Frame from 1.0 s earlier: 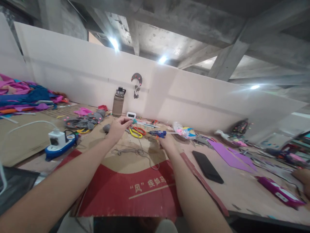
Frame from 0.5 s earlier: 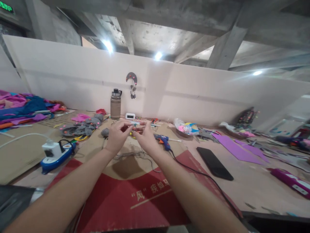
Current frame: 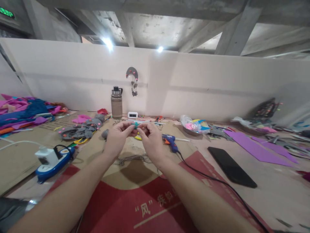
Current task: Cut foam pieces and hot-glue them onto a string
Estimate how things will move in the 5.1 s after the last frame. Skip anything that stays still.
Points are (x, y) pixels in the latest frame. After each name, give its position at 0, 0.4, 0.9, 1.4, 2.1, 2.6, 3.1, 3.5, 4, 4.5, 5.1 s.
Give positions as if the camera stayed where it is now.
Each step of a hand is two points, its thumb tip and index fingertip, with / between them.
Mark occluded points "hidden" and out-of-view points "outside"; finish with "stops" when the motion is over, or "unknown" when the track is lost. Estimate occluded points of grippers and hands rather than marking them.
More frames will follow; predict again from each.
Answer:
small teal foam piece: (136, 124) (138, 126) (137, 127) (137, 129) (139, 130) (139, 132) (138, 134) stops
left hand: (135, 125)/(136, 125) (136, 127)/(137, 127) (135, 126)/(135, 128) (136, 127)/(135, 129) (137, 129)/(137, 131) (137, 131)/(138, 131) (138, 132)/(138, 134) stops
right hand: (139, 129)/(139, 128) (141, 129)/(140, 129) (139, 131)/(139, 132) (141, 129)/(141, 129) (143, 128)/(141, 128) (142, 130)/(141, 131) (141, 132)/(140, 132) stops

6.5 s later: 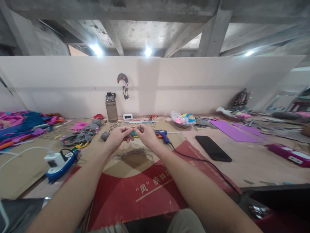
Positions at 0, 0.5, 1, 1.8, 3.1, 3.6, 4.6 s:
left hand: (133, 128)/(134, 133) (133, 129)/(133, 130) (126, 125)/(126, 128) (122, 122)/(119, 129) (134, 132)/(135, 132) stops

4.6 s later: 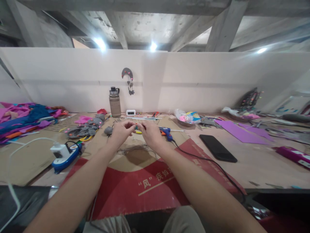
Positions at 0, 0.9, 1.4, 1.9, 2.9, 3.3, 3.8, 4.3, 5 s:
blue hot glue gun: (166, 132) (166, 132) (161, 131) (156, 127) (142, 117) stops
small teal foam piece: (136, 127) (119, 114) (113, 109) (126, 116) stops
thin gray string: (135, 150) (132, 149) (129, 152) stops
left hand: (137, 126)/(137, 127) (117, 112)/(116, 112) (109, 108)/(108, 108) (124, 116)/(123, 114) (126, 116)/(125, 116) stops
right hand: (139, 124)/(140, 130) (160, 117)/(159, 117) (164, 134)/(164, 133) unknown

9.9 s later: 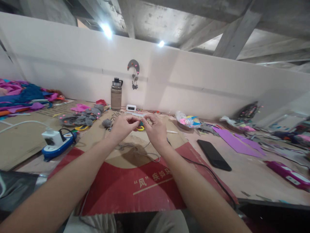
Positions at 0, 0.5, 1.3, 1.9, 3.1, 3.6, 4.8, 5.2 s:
right hand: (144, 119)/(143, 119) (143, 119)/(143, 120) (143, 121)/(143, 123) (143, 121)/(143, 124) (142, 121)/(142, 125) (143, 121)/(143, 125) (144, 124)/(144, 127) (145, 123)/(145, 122)

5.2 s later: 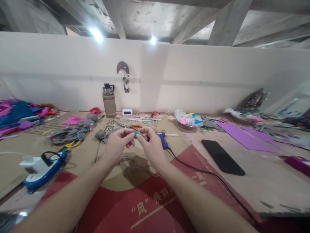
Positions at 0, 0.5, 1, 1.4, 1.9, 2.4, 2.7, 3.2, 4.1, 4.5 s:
blue hot glue gun: (162, 138) (162, 138) (162, 138) (162, 138) (154, 134) (142, 123) (137, 126) stops
small teal foam piece: (137, 133) (130, 134) (134, 131) (121, 122) (119, 123) (119, 123) (120, 125) (122, 126) stops
thin gray string: (128, 160) (125, 158) (123, 160) (121, 167) (120, 170) (121, 168) stops
left hand: (136, 133)/(135, 133) (130, 131)/(131, 129) (131, 130)/(131, 129) (118, 123)/(118, 122) (118, 123)/(118, 122) (117, 123)/(118, 122) (119, 123)/(119, 123) (121, 125)/(121, 124) stops
right hand: (139, 134)/(140, 133) (134, 140)/(130, 142) (128, 151)/(128, 150) (157, 129)/(160, 131) (159, 137)/(159, 137) (145, 134)/(144, 127) (141, 137)/(140, 127) (141, 137)/(138, 132) stops

